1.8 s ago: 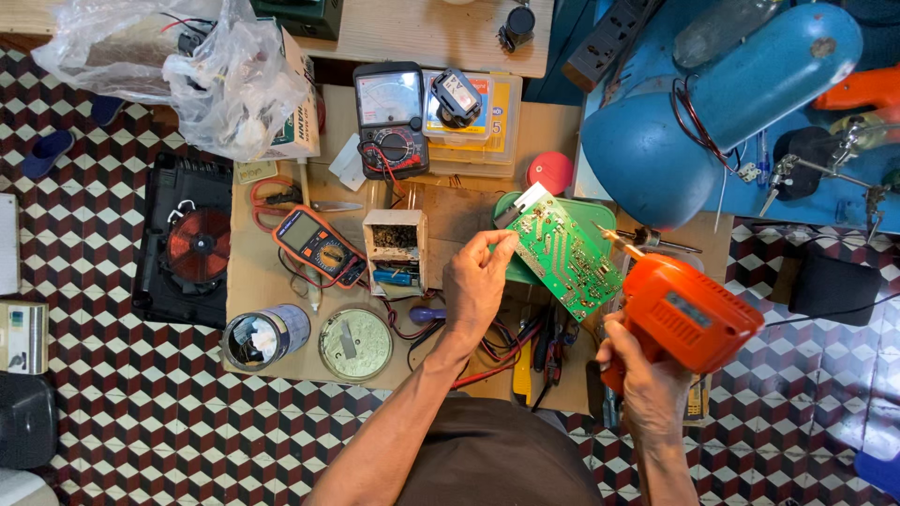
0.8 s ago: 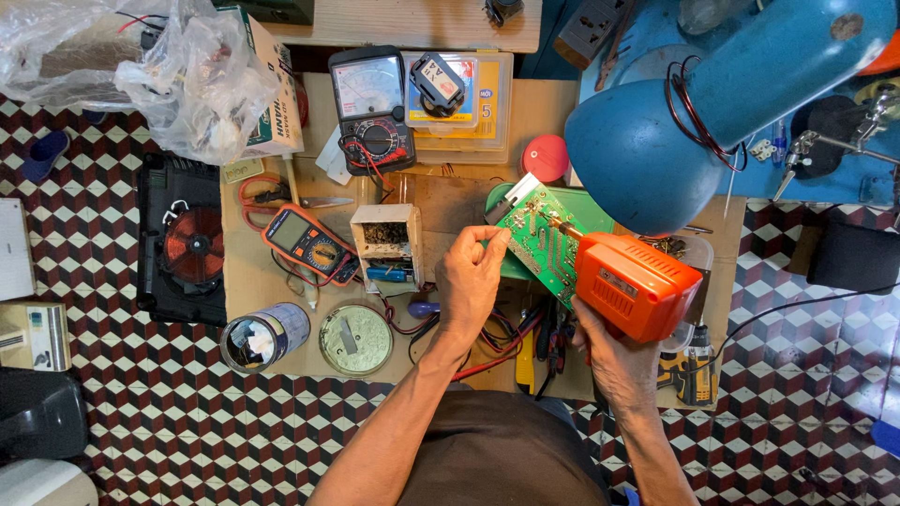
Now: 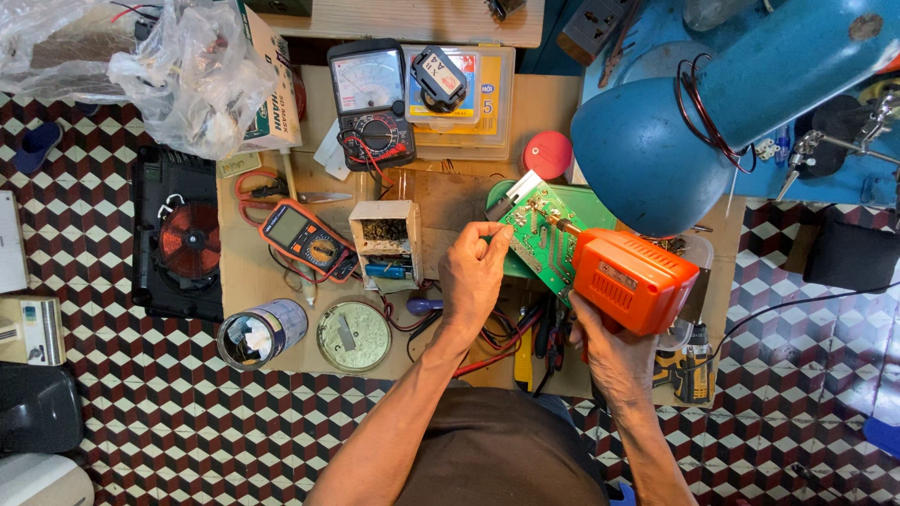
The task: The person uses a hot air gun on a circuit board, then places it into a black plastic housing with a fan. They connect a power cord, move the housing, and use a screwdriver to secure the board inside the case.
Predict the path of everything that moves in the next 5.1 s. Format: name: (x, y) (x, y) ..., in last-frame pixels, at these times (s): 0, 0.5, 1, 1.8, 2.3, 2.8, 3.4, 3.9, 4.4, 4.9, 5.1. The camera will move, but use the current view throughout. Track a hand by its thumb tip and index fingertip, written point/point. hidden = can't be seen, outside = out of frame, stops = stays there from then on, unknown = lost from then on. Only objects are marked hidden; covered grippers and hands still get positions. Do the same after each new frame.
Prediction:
orange soldering gun: (630, 281) (628, 280) (628, 282) (629, 279) (629, 280) (628, 279) (627, 280) (626, 282) (700, 349) (737, 360) (700, 305)
short piece of solder wire: (519, 218) (519, 217) (519, 217) (520, 215) (520, 215) (521, 215) (522, 214) (522, 216) (453, 212) hidden hidden
left hand: (509, 231)/(503, 238) (509, 229)/(504, 236) (510, 228)/(503, 235) (510, 227)/(505, 233) (511, 226)/(505, 233) (511, 226)/(506, 232) (514, 224)/(508, 231) (515, 225)/(509, 230) (444, 231)/(447, 232) (478, 245)/(455, 222) (560, 292)/(538, 267)
right hand: (574, 301)/(583, 288) (573, 301)/(582, 290) (573, 299)/(582, 287) (572, 298)/(582, 288) (571, 297)/(579, 291) (571, 297)/(581, 290) (572, 299)/(580, 292) (572, 300)/(580, 291) (638, 352)/(639, 339) (733, 358)/(698, 349) (708, 307)/(677, 300)

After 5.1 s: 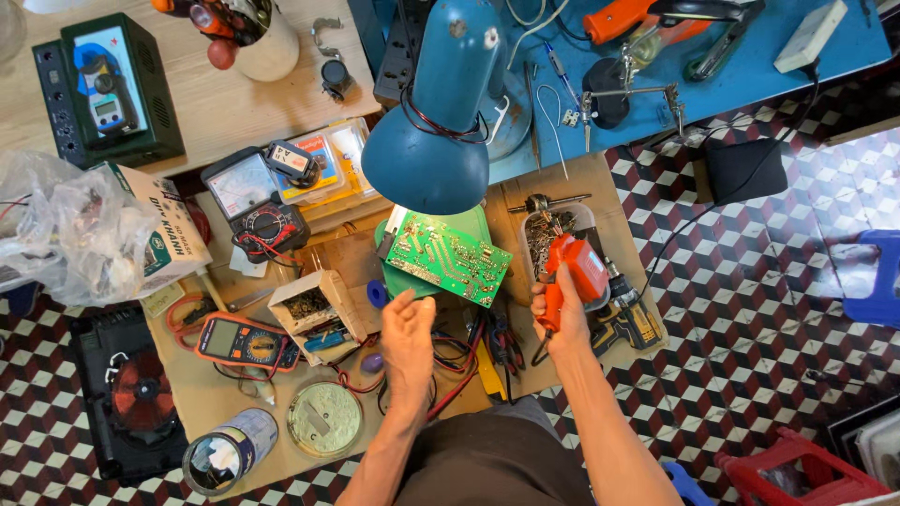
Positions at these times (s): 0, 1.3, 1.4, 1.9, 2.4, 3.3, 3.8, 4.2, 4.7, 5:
orange soldering gun: (574, 273) (533, 270) stops
green circuit board with heat sink: (444, 254) (435, 295) (437, 320) (449, 370) (431, 397) (403, 385) (397, 383) (396, 387) (397, 395) (397, 396)
left hand: (426, 303)/(411, 292) (360, 370)/(366, 358) (361, 373)/(367, 357) (367, 409)/(399, 399) (377, 443)/(331, 379) (299, 360)/(358, 347) (301, 347)/(359, 355) (295, 354)/(350, 368) (289, 366)/(351, 378) (285, 365)/(347, 375)
right hand: (566, 270)/(549, 275) (417, 356)/(437, 291) (422, 368)/(425, 327) (461, 395)/(407, 388) (443, 431)/(403, 411) (385, 468)/(360, 449) (369, 472)/(360, 469) (371, 471)/(370, 466) (372, 480)/(371, 467) (368, 485)/(366, 454)

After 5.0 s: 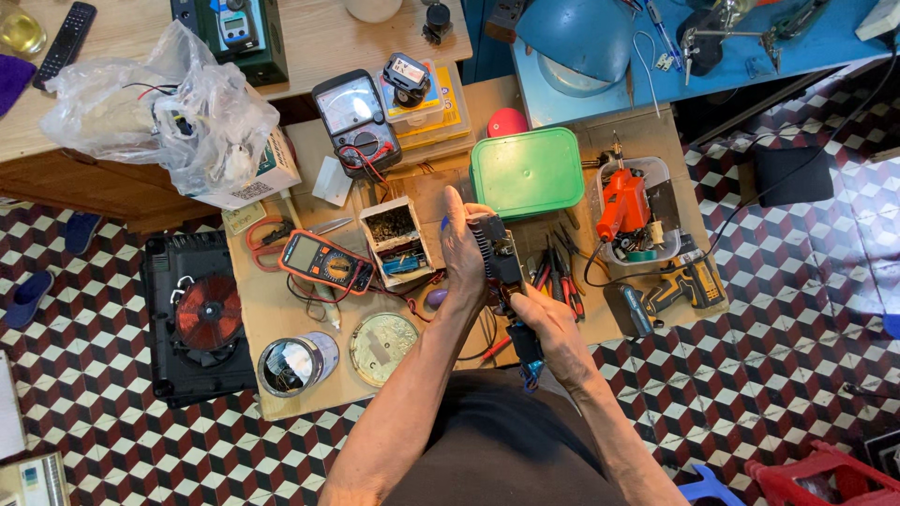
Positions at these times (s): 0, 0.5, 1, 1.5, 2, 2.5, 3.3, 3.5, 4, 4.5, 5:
green circuit board with heat sink: (505, 282) (492, 281) (482, 288) (518, 272) (532, 257) (547, 189) (523, 203) (521, 212) (494, 200) (542, 154) (534, 161)
black power cord: hidden hidden hidden hidden hidden hidden hidden hidden (597, 372) (559, 323) (502, 287)
left hand: (443, 194)/(491, 218) (436, 201)/(479, 219) (436, 208)/(488, 213) (476, 233)/(500, 241) (517, 232)/(514, 233) (506, 173)/(525, 175) (532, 193)/(537, 189) (522, 205)/(531, 197) (512, 208)/(516, 210) (521, 185)/(519, 170) (541, 199)/(530, 160)
right hand: (521, 298)/(500, 296) (500, 310)/(499, 273) (482, 336)/(512, 264) (524, 316)/(553, 243) (535, 300)/(566, 224) (541, 232)/(591, 151) (586, 200)/(602, 164) (594, 290)/(577, 279) (603, 388)/(601, 379) (555, 333)/(550, 316) (513, 298)/(504, 298)

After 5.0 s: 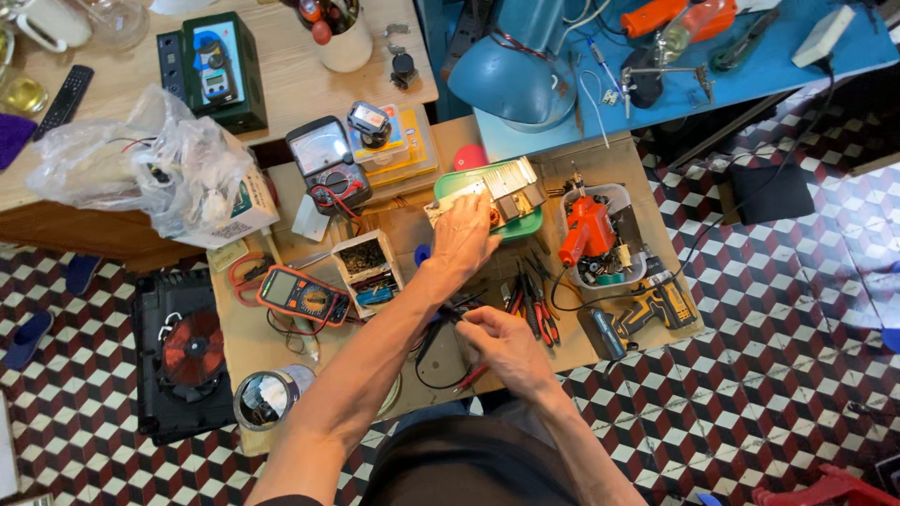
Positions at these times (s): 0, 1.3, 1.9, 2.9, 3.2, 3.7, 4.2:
black power cord: (453, 316) (581, 427) outside (549, 479) (583, 488) (495, 431) (416, 246)
left hand: (495, 231)/(482, 196) (349, 317)/(372, 329) (436, 400)/(407, 375) outside outside/(517, 484) (479, 395)/(501, 373) (400, 220)/(427, 221)
right hand: (461, 327)/(456, 327) (839, 494)/(837, 494) outside outside/(525, 489) outside/(560, 476) (518, 466)/(513, 433) (451, 277)/(417, 228)

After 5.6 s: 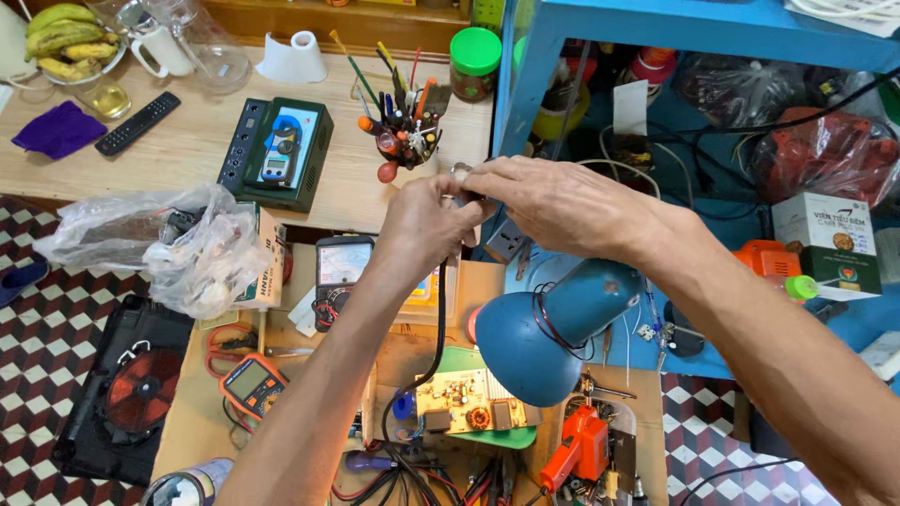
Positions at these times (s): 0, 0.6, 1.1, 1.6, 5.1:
black power cord: (442, 302) (470, 230) (426, 246) (416, 293) (427, 382)
left hand: (492, 206)/(476, 210) (437, 218)/(443, 207) (401, 239)/(410, 223) (383, 314)/(382, 300) outside
right hand: (517, 214)/(459, 181) (552, 185)/(556, 167) (551, 158)/(553, 129) (679, 425)/(679, 390) (65, 453)/(77, 438)

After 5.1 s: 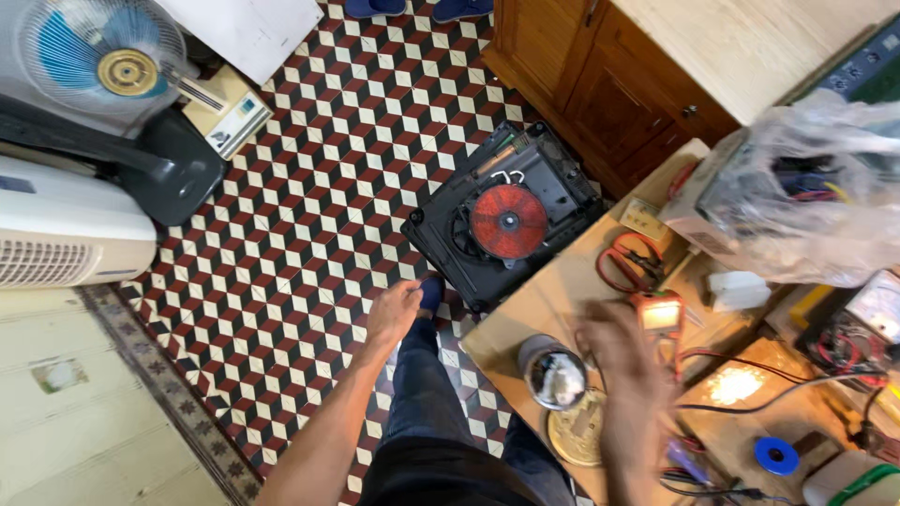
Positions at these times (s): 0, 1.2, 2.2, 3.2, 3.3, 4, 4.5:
black plastic housing with copper coil and fan: (503, 218) (495, 191) (441, 436) (542, 450) (559, 456) outside outside
left hand: (421, 292)/(418, 283) (437, 168)/(432, 183) (343, 333)/(352, 323) (432, 406)/(433, 389) (444, 414)/(444, 397) outside outside
right hand: (612, 339)/(605, 318) (500, 240)/(506, 241) outside outside outside outside outside

